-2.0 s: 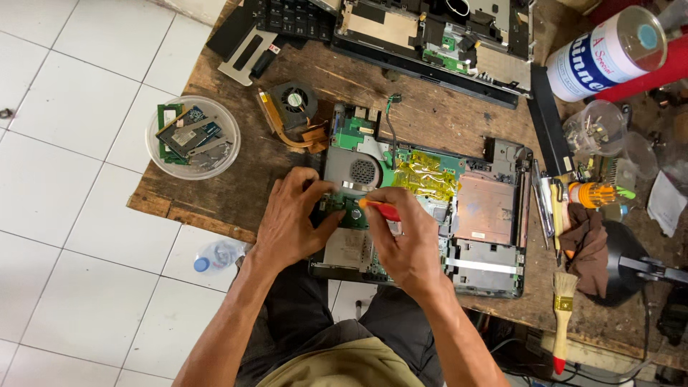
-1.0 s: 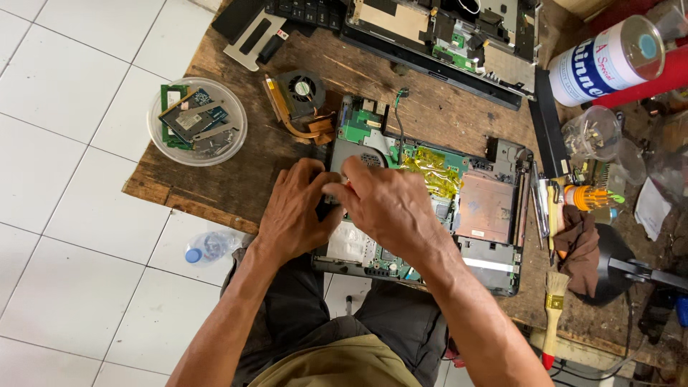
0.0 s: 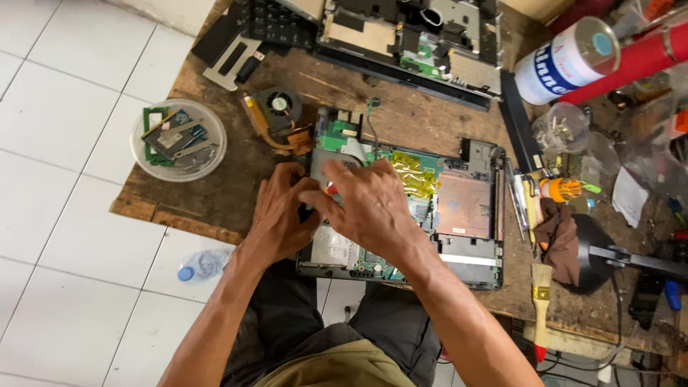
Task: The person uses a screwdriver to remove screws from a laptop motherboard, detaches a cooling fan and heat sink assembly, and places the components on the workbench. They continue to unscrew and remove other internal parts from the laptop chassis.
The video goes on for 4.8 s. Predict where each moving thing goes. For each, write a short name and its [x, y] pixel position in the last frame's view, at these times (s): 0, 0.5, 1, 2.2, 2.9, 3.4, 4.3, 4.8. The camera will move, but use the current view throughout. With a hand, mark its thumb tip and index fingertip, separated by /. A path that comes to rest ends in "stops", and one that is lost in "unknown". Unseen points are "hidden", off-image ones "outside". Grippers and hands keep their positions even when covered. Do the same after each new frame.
orange and red screwdriver: [331, 189] hidden hidden [329, 200] [340, 190] [382, 187] [389, 197] [396, 193]
left hand: [323, 208]/[318, 196] [317, 199]/[313, 193] [318, 198]/[317, 195] [324, 195]/[314, 199] [317, 194]/[313, 198] [318, 191]/[314, 195] [196, 155]/[193, 134] [235, 179]/[237, 162]
right hand: [311, 198]/[326, 184] [310, 188]/[319, 195] [336, 198]/[323, 185] [324, 202]/[324, 172] [330, 196]/[332, 172] [380, 187]/[383, 171] [388, 196]/[394, 186] [395, 192]/[399, 187]

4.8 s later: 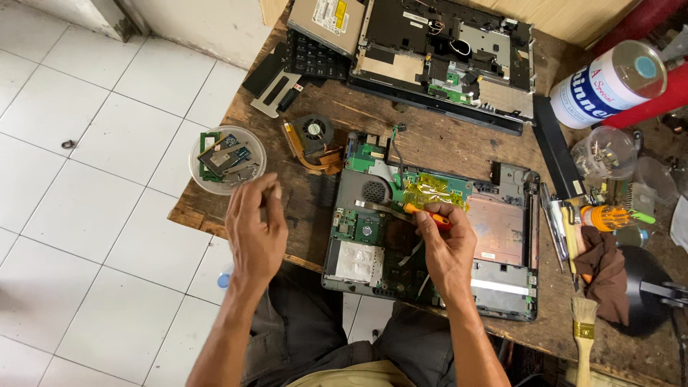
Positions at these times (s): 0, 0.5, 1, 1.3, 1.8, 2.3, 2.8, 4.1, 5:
orange and red screwdriver: [424, 214] [422, 215] [421, 217] [423, 216] [431, 194] [393, 167] [390, 159] [373, 157] [376, 159]
left hand: [273, 192]/[277, 177] [273, 199]/[268, 184] [264, 192]/[263, 186] [238, 175]/[240, 171] [362, 197]/[362, 178] [362, 176]/[366, 169] [363, 177]/[366, 170] [361, 179]/[358, 173] [355, 171]/[364, 170]
right hand: [422, 212]/[426, 208] [419, 214]/[421, 208] [419, 213]/[421, 210] [420, 214]/[423, 209] [424, 195]/[428, 184] [386, 171]/[390, 157] [377, 167]/[379, 156] [375, 162]/[369, 145] [366, 152]/[377, 160]

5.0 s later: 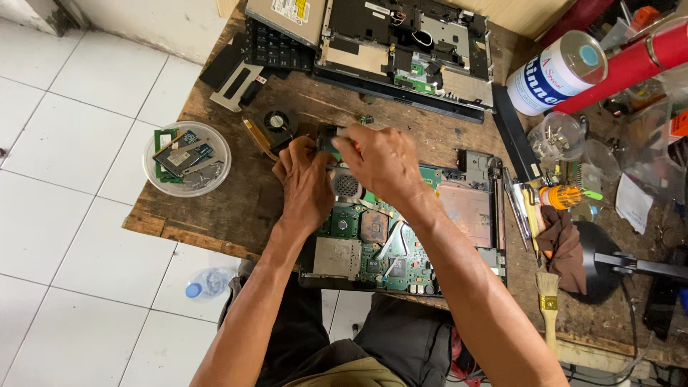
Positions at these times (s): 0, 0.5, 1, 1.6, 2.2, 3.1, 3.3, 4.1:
orange and red screwdriver: [348, 151] [349, 152] [368, 148] [414, 190] [473, 217] [470, 236] [470, 235] [486, 235]
left hand: [327, 165]/[336, 164] [333, 164]/[331, 170] [339, 167]/[336, 167] [320, 186]/[316, 187] [208, 187]/[207, 165] [348, 218]/[345, 206] [348, 217]/[343, 210] [315, 167]/[312, 146]
right hand: [338, 144]/[349, 152] [350, 161]/[339, 137] [361, 155]/[358, 138] [412, 190]/[412, 180] [474, 219]/[481, 212] [468, 240]/[467, 235] [468, 239]/[467, 234] [481, 234]/[479, 234]

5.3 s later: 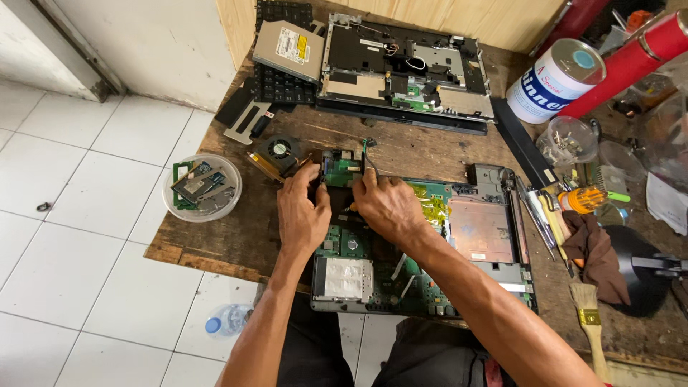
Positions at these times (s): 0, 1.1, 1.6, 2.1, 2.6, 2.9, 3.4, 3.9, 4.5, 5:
orange and red screwdriver: [354, 206] [355, 209] [402, 250] [414, 319] [397, 326] [409, 333] [458, 347] [462, 350] [467, 346] [503, 329]
left hand: [320, 189]/[318, 168] [321, 189]/[317, 165] [323, 191]/[318, 171] [333, 239]/[348, 212] [338, 232]/[351, 222] [336, 230]/[349, 221] [333, 236]/[350, 221] [359, 307]/[366, 235] [358, 308]/[361, 247] [369, 300]/[363, 229]
right hand: [363, 196]/[364, 187] [367, 197]/[366, 186] [395, 246]/[384, 234] [399, 307]/[396, 283] [391, 314]/[393, 300] [396, 319]/[399, 304] [440, 340]/[441, 327] [443, 332]/[439, 335] [458, 334]/[470, 314] [486, 311]/[484, 302]

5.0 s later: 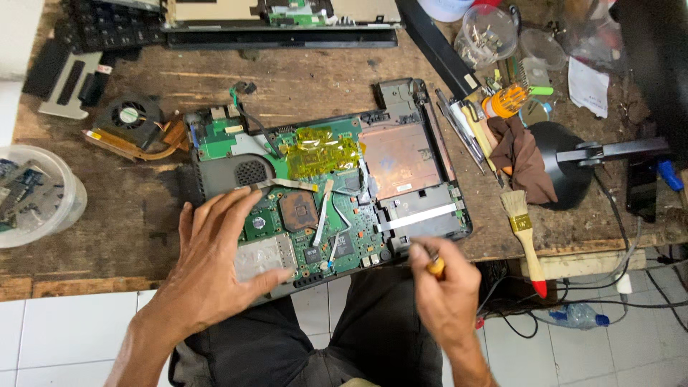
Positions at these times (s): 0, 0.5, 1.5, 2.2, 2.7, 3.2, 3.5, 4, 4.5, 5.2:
orange and red screwdriver: [434, 264] [384, 141] [384, 143] [380, 143] [257, 158] [250, 173] [252, 171] [254, 134] [262, 114] outside
left hand: [286, 275]/[261, 196] [278, 173]/[268, 154] [249, 167]/[252, 157] [199, 168]/[178, 144] [198, 168]/[190, 152] [191, 166]/[189, 152] [193, 169]/[174, 140] [195, 167]/[171, 136] stops
right hand: [415, 251]/[413, 241] [366, 143]/[367, 151] [359, 148]/[359, 143] [356, 149]/[358, 147] [262, 158]/[255, 143] [265, 159]/[259, 148] [271, 160]/[264, 151] [247, 140]/[240, 130] [251, 123]/[240, 96] [10, 3]/outside

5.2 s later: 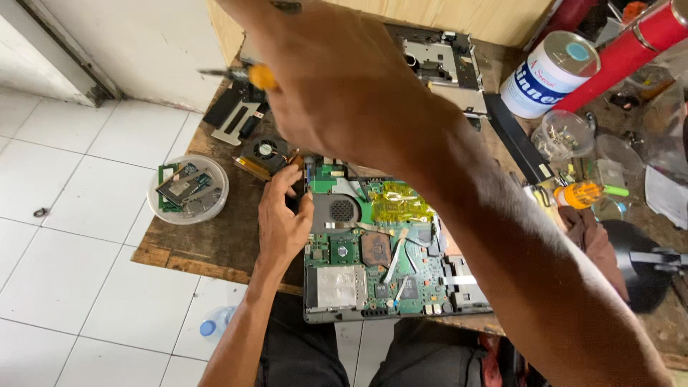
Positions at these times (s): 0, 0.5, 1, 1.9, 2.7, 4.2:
orange and red screwdriver: [258, 76] [373, 157] [360, 149] [345, 144] [355, 189] [348, 209]
left hand: [307, 196]/[296, 166] [306, 194]/[310, 166] [325, 199]/[319, 169] [341, 195]/[317, 180] [339, 195]/[318, 176] [308, 195]/[302, 167]
right hand: [287, 86]/outside [359, 171]/[361, 156] [352, 157]/[357, 159] [335, 157]/[346, 163] [351, 199]/[351, 168] [360, 203]/[364, 202]

